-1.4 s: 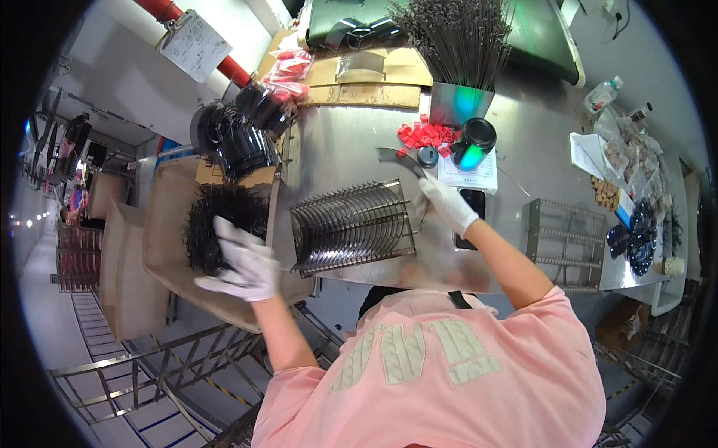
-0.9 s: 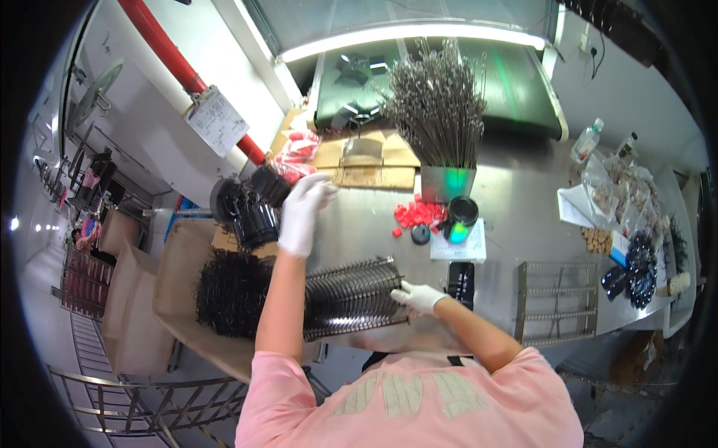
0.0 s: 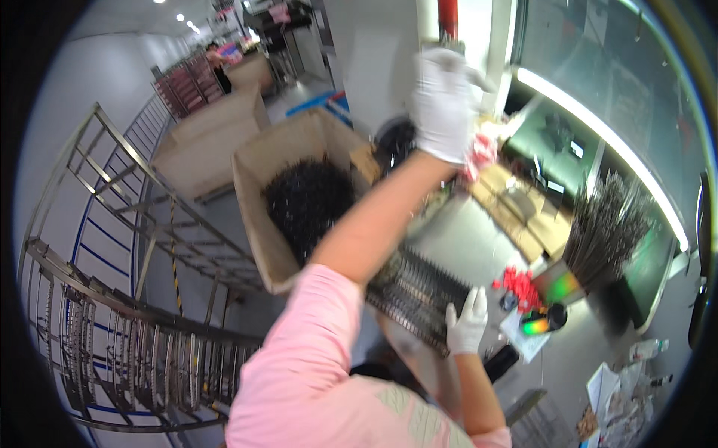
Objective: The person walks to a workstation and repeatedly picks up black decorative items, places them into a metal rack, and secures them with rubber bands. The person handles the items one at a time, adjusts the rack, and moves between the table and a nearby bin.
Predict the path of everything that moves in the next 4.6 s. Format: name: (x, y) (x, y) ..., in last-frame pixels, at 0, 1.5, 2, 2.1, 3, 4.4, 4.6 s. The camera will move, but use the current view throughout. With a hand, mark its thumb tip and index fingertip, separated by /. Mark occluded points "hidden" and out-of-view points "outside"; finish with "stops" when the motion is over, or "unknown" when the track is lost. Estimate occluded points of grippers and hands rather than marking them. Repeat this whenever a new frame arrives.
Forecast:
metal rack filled with dark lenses: (415, 298) hidden (417, 296) (417, 293) (423, 300) (425, 309) (428, 306)
thin metal rod: (485, 118) (402, 253) (391, 248) (391, 247) (417, 261) hidden hidden
left hand: (458, 74)/(456, 74) (391, 239)/(392, 243) (359, 221)/(366, 226) (359, 219)/(365, 223) (398, 246)/(394, 254) (396, 262)/(400, 250) (393, 256)/(393, 238)

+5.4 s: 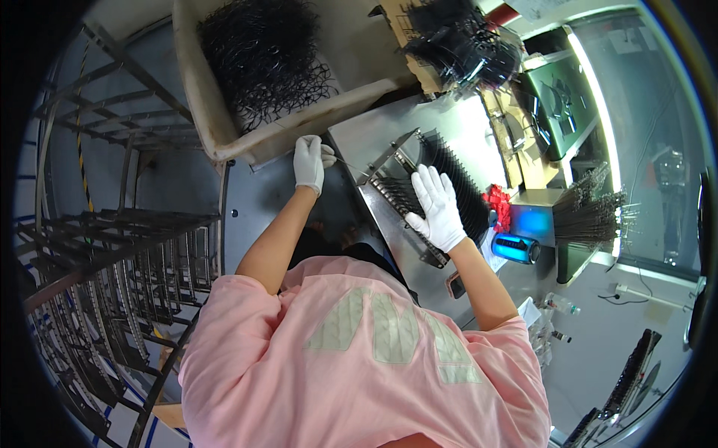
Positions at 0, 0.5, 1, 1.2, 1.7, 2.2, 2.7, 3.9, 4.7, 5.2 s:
metal rack filled with dark lenses: hidden hidden (425, 196) (425, 196) (426, 197) (448, 205) (410, 188) (466, 190) (680, 147) hidden
thin metal rod: (352, 167) (347, 158) (362, 160) (368, 170) hidden hidden hidden hidden hidden hidden
left hand: (316, 136)/(318, 139) (360, 151)/(361, 153) (342, 129)/(345, 131) (350, 141)/(353, 142) (360, 172)/(365, 160) (369, 181)/(363, 198) (339, 178)/(326, 204) (412, 228)/(440, 208) (677, 174)/(698, 176) (375, 160)/(376, 122)

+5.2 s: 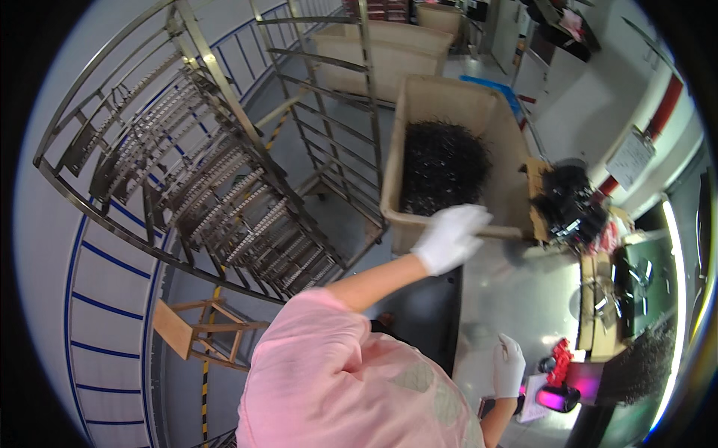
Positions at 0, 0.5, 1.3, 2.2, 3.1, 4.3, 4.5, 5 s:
empty slotted metal rack: hidden hidden (499, 265) (509, 318) hidden hidden hidden hidden
curved dark lens: hidden hidden (594, 298) (516, 344) hidden hidden hidden hidden
left hand: (479, 236)/(487, 216) (191, 187)/(192, 154) (452, 295)/(459, 267) (424, 326)/(424, 329) (352, 433)/(352, 433) outside outside unknown
right hand: (500, 349)/(503, 338) (502, 314)/(505, 312) (586, 305)/(601, 297) (470, 329)/(499, 329) (202, 405)/(204, 403) unknown

